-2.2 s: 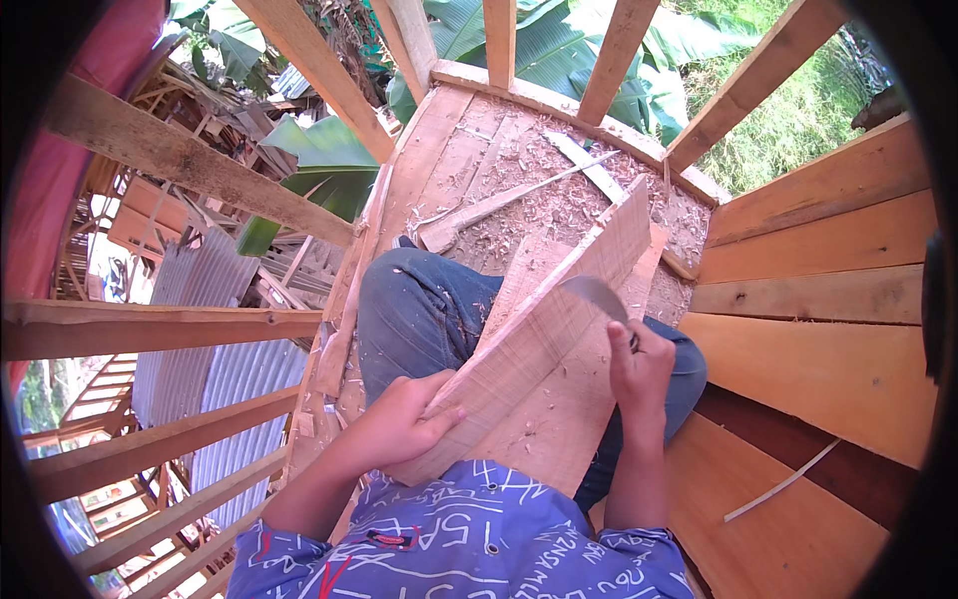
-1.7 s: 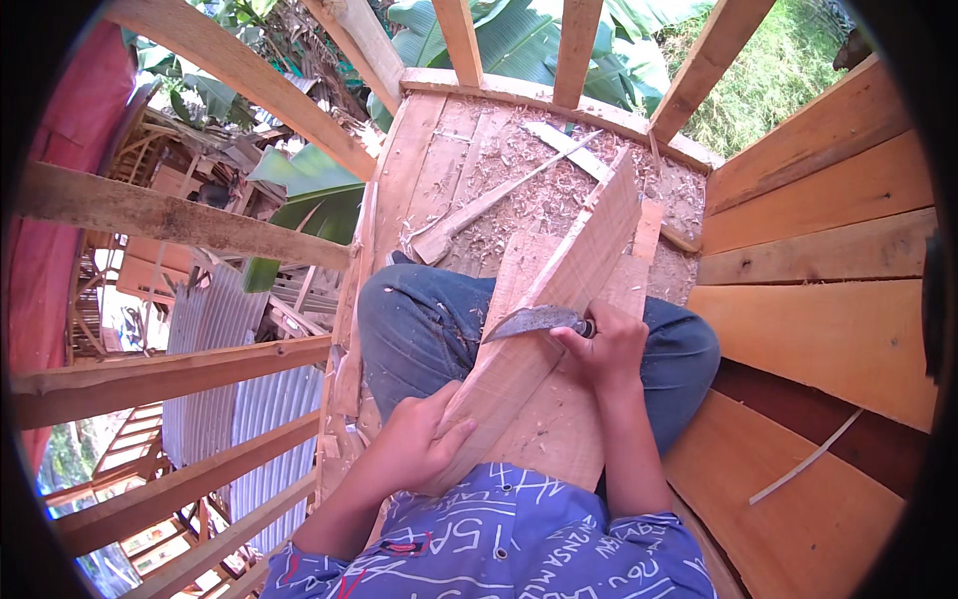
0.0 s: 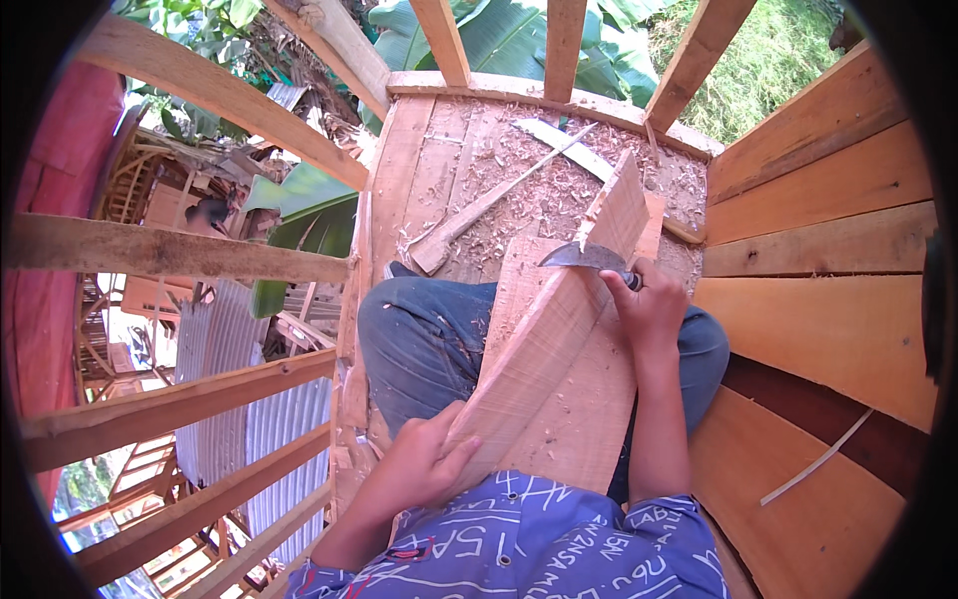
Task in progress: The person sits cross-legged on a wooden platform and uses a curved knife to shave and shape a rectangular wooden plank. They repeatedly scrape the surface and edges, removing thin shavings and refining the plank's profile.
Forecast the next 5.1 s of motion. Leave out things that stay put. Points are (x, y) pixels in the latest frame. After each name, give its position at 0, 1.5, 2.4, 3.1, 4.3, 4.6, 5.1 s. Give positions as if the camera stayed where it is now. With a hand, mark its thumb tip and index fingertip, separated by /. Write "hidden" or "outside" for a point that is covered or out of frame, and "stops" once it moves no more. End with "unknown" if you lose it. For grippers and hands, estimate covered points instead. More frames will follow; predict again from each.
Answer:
curved knife: (599, 259) (680, 239) (593, 282) (604, 281) (683, 249) (577, 313) (554, 341)
right hand: (597, 270)/(637, 284) (657, 288)/(642, 288) (612, 333)/(600, 328) (626, 320)/(611, 324) (667, 301)/(651, 314) (601, 354)/(594, 357) (596, 359)/(586, 356)

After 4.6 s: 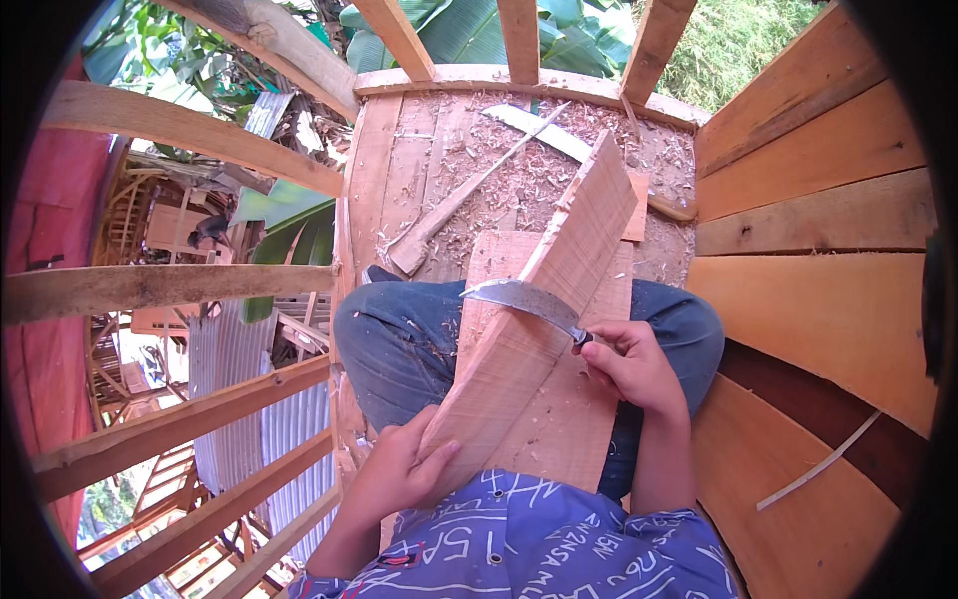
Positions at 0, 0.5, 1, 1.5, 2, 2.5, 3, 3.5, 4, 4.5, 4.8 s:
curved knife: (549, 308) (525, 341) (576, 267) (744, 225) (580, 270) (688, 229) (582, 265) (585, 263) (586, 265) (580, 265) (592, 264)
right hand: (576, 351)/(571, 354) (569, 358)/(560, 354) (594, 320)/(584, 329) (728, 271)/(704, 281) (608, 317)/(600, 314) (664, 290)/(655, 284) (606, 315)/(611, 299) (614, 316)/(601, 318) (612, 314)/(596, 330) (591, 315)/(581, 328) (611, 308)/(596, 336)

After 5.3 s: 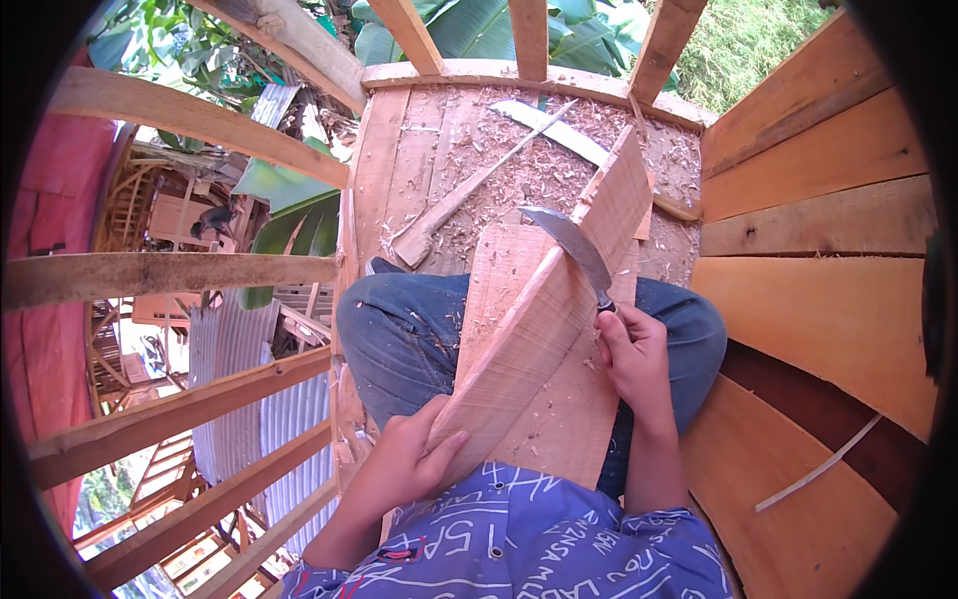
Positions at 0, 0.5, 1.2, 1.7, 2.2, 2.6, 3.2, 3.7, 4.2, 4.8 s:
curved knife: (590, 261) (619, 257) (667, 229) (607, 262) (659, 234) (610, 259) (703, 226) (619, 255) (669, 231) (732, 233)
long wooden plank with shaved edge: (549, 301) (552, 303) (550, 305) (557, 303) (556, 307) (559, 304) (561, 307) (561, 310) (550, 326) (525, 334)
left hand: (463, 436)/(460, 410) (464, 439)/(462, 410) (465, 444)/(461, 413) (470, 446)/(466, 414) (470, 446)/(468, 415) (475, 445)/(470, 414) (474, 447)/(470, 419) (475, 446)/(471, 417) (472, 453)/(468, 426) (446, 460)/(442, 433)
right hand: (600, 311)/(597, 334) (619, 315)/(614, 337) (656, 282)/(648, 300) (621, 312)/(617, 337) (651, 289)/(645, 308) (622, 306)/(622, 332) (683, 277)/(668, 303) (634, 298)/(631, 324) (659, 285)/(663, 315) (709, 267)/(685, 293)

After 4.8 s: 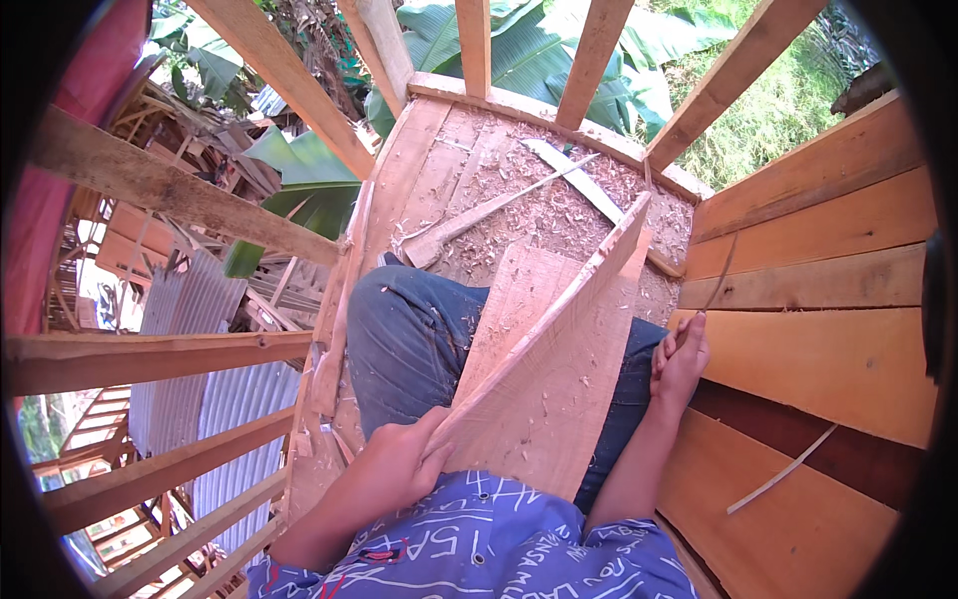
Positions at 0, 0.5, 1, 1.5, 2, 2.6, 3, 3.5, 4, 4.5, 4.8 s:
curved knife: (717, 286) (594, 292) (596, 286) (601, 285) (608, 286) (668, 281) (609, 291) (668, 283) (628, 327) (630, 324) (646, 320)
right hand: (694, 312)/(671, 331) (603, 328)/(609, 361) (598, 324)/(605, 353) (605, 318)/(616, 346) (604, 322)/(612, 352) (647, 315)/(642, 347) (628, 319)/(631, 354) (647, 323)/(661, 337) (629, 337)/(648, 336) (632, 340)/(652, 332) (637, 339)/(659, 332)

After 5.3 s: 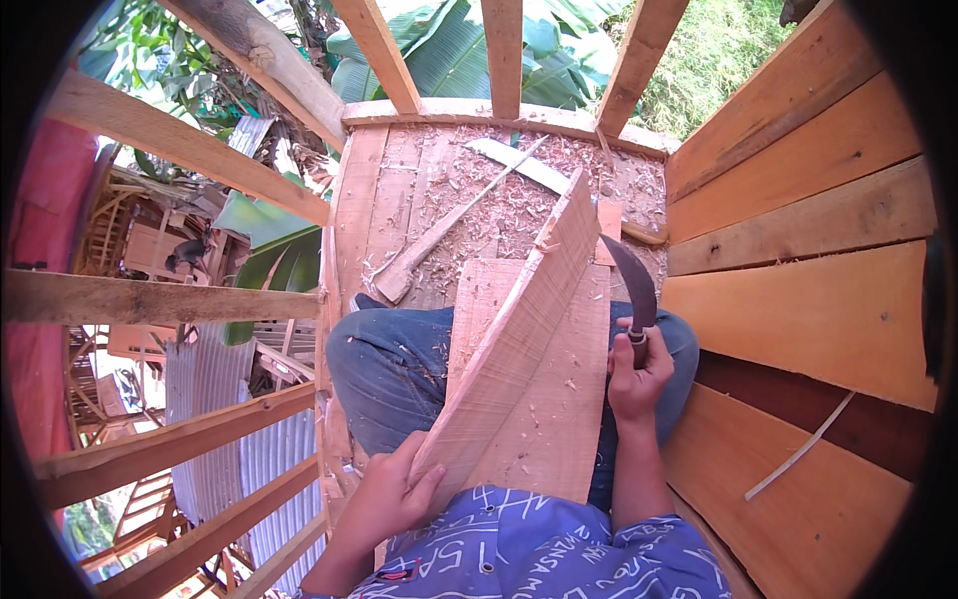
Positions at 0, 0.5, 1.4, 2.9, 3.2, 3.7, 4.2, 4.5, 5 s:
curved knife: (639, 292) (578, 304) (551, 309) (598, 278) (602, 235) (575, 341) (554, 393) (558, 382) (570, 366)
long wooden plank with shaved edge: (518, 332) (517, 332) (519, 334) (510, 344) (516, 349) (500, 344) (515, 355) (514, 343) (515, 337)
left hand: (439, 472)/(435, 446) (441, 471)/(437, 447) (441, 470)/(438, 446) (444, 462)/(439, 431) (446, 474)/(442, 447) (425, 470)/(424, 428) (432, 487)/(436, 428) stops
right hand: (611, 334)/(620, 325) (585, 344)/(569, 362) (559, 348)/(540, 366) (591, 330)/(574, 331) (564, 297)/(563, 294) (578, 395)/(576, 391) (553, 417)/(580, 421) (552, 393)/(602, 399) (556, 384)/(601, 393)

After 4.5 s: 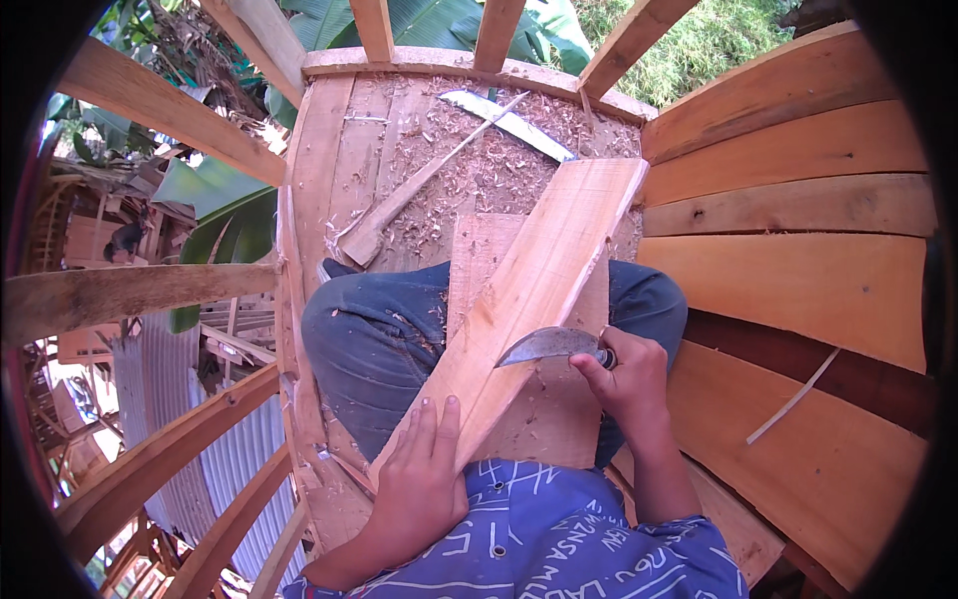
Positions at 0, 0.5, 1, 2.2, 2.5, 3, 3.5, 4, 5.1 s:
curved knife: (566, 343) (579, 326) (583, 294) (576, 283) (574, 285) (577, 278) (568, 282) (571, 281) (563, 263)
long wooden plank with shaved edge: (521, 304) (522, 298) (513, 285) (511, 276) (507, 272) (507, 271) (504, 270) (501, 269) (493, 260)
left hand: (445, 470)/(447, 401) (439, 470)/(445, 399) (439, 469)/(442, 393) (426, 465)/(427, 392) stops
right hand: (565, 355)/(608, 358) (572, 346)/(609, 352) (571, 308)/(623, 319) (592, 351)/(591, 327) (583, 351)/(586, 325) (608, 337)/(596, 347) (581, 350)/(586, 326) (582, 332)/(596, 306) (580, 323)/(586, 312)

